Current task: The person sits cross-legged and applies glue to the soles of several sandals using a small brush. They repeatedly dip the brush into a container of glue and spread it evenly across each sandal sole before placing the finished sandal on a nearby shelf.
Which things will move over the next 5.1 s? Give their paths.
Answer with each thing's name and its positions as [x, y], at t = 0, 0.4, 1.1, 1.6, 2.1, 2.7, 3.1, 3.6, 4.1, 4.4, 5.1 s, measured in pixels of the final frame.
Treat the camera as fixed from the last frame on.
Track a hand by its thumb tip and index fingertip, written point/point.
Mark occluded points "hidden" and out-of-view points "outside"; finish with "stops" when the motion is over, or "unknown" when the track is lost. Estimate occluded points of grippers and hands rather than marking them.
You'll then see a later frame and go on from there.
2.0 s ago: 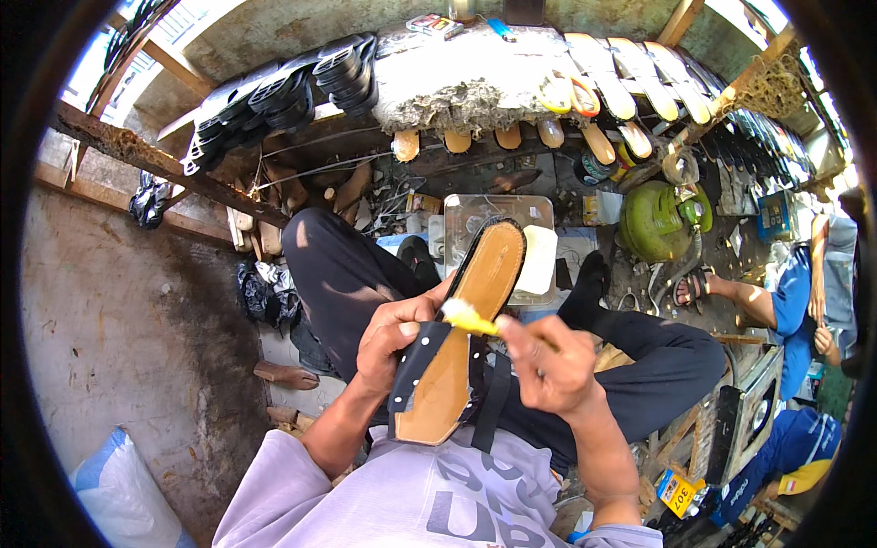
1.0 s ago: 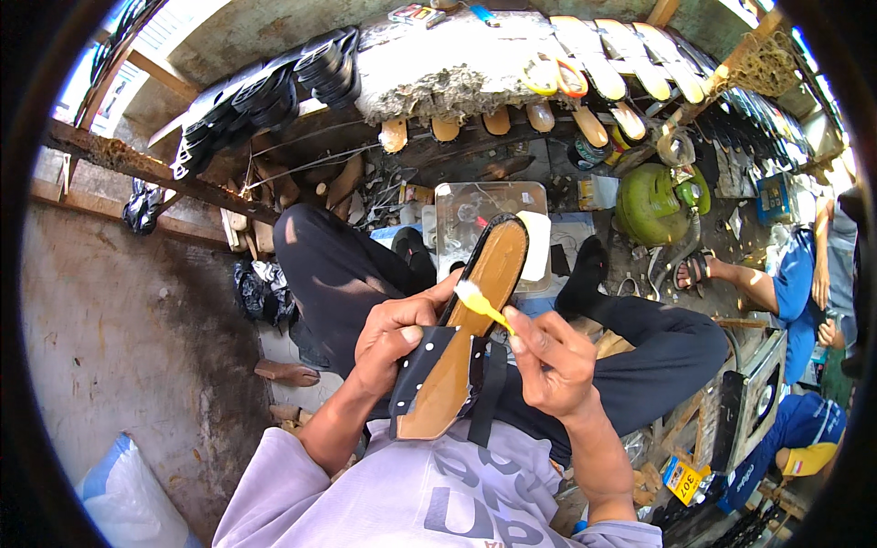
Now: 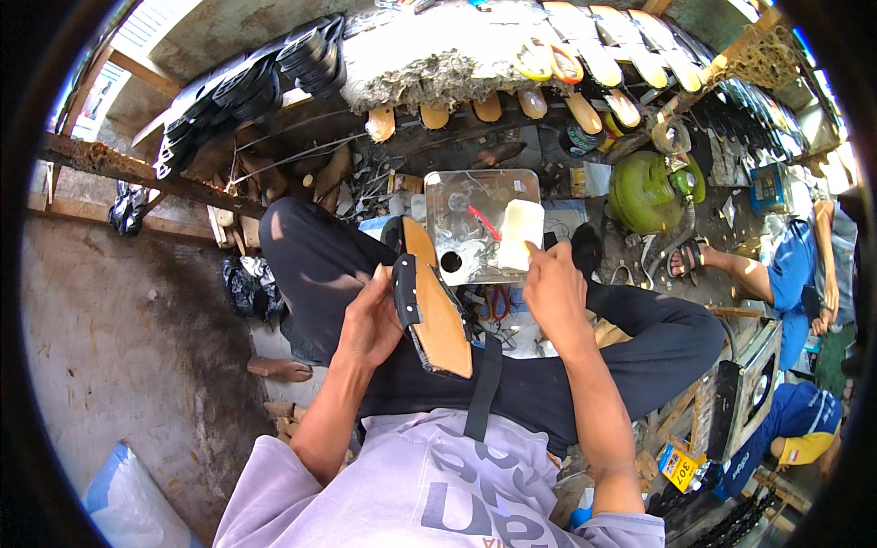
tan-soled sandal with black studded strap: [428, 295] [424, 294] [453, 308] [459, 314] [457, 316] [453, 318] [415, 271] [395, 242] [446, 250] [455, 261] [481, 223]
yellow glue toothbrush: [530, 253] [533, 265] [489, 332] [499, 330] [500, 329] [488, 389] [533, 245] [529, 282] [457, 312] [460, 320] [464, 300]
left hand: [382, 271]/[409, 274] [387, 291]/[400, 273] [423, 328]/[432, 296] [422, 297]/[435, 272] [425, 316]/[436, 283] [405, 304]/[433, 268] [384, 310]/[391, 242] [394, 242]/[358, 203] [462, 254]/[399, 196] [472, 263]/[411, 199] [498, 226]/[495, 152]
right hand: [529, 271]/[526, 250] [534, 281]/[531, 265] [505, 348]/[490, 321] [515, 351]/[506, 331] [512, 351]/[496, 323] [510, 382]/[494, 363] [538, 267]/[536, 249] [531, 283]/[517, 273] [475, 327]/[461, 295] [482, 332]/[464, 304] [490, 307]/[469, 281]

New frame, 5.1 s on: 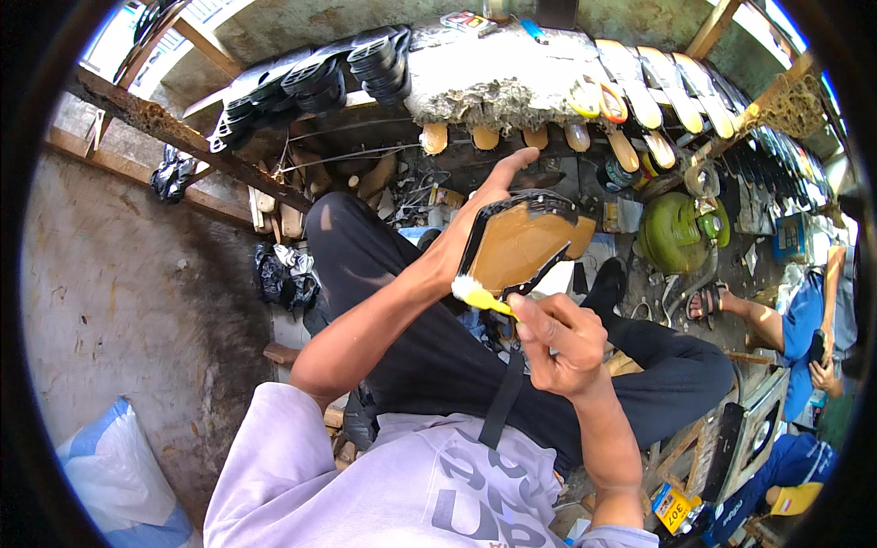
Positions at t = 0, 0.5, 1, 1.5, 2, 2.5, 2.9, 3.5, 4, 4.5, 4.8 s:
tan-soled sandal with black studded strap: [525, 241] [534, 227] [539, 231] [537, 239] [531, 229] [514, 207] [500, 207] [482, 244] [440, 267] [425, 201] [400, 156]
yellow glue toothbrush: [504, 308] [545, 246] [545, 258] [545, 249] [574, 227] [571, 244] [490, 273] [483, 296] [527, 290] [488, 241] [501, 239]
left hand: [541, 245]/[544, 178] [549, 251]/[577, 198] [550, 236]/[577, 204] [551, 215]/[566, 204] [542, 155]/[553, 186] [508, 132]/[536, 163] [510, 203]/[476, 150] [432, 232]/[441, 191] [431, 243]/[456, 231] [429, 251]/[435, 239] [410, 199]/[401, 186]
right hand: [526, 319]/[513, 290] [565, 274]/[550, 242] [589, 267]/[562, 240] [592, 260]/[568, 233] [596, 247]/[584, 212] [591, 257]/[579, 225] [515, 295]/[506, 260] [501, 313]/[495, 284] [536, 291]/[518, 280] [472, 259]/[469, 247] [499, 258]/[504, 252]

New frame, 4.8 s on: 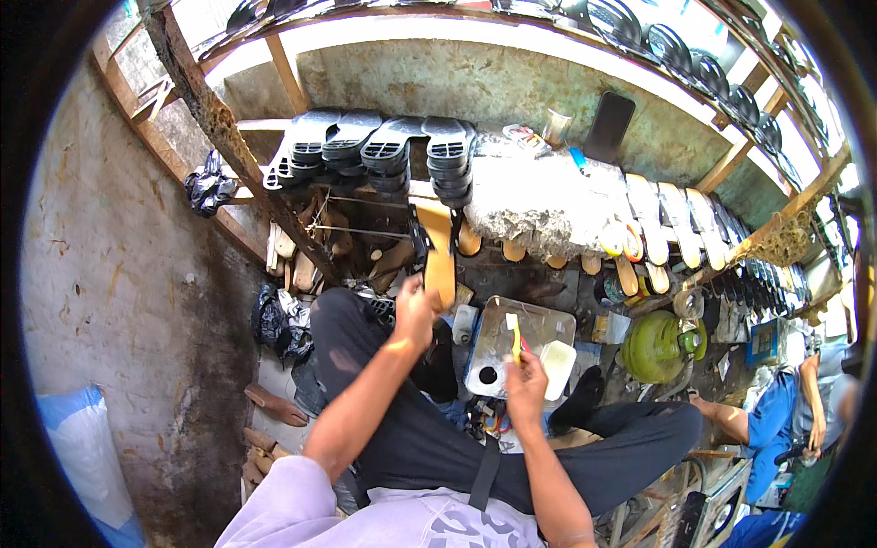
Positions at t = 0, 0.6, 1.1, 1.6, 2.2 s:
tan-soled sandal with black studded strap: [437, 249] [423, 216] stops
yellow glue toothbrush: [517, 345] [548, 408] [524, 404] [525, 402] [544, 407]
left hand: [436, 291]/[428, 275] [416, 233]/[417, 220] [408, 235]/[411, 234] [414, 243]/[416, 243] [406, 250]/[408, 249]
right hand: [509, 361]/[512, 355] [541, 411]/[547, 410] [517, 406]/[523, 408] [522, 407]/[526, 405] [660, 385]/[644, 387]

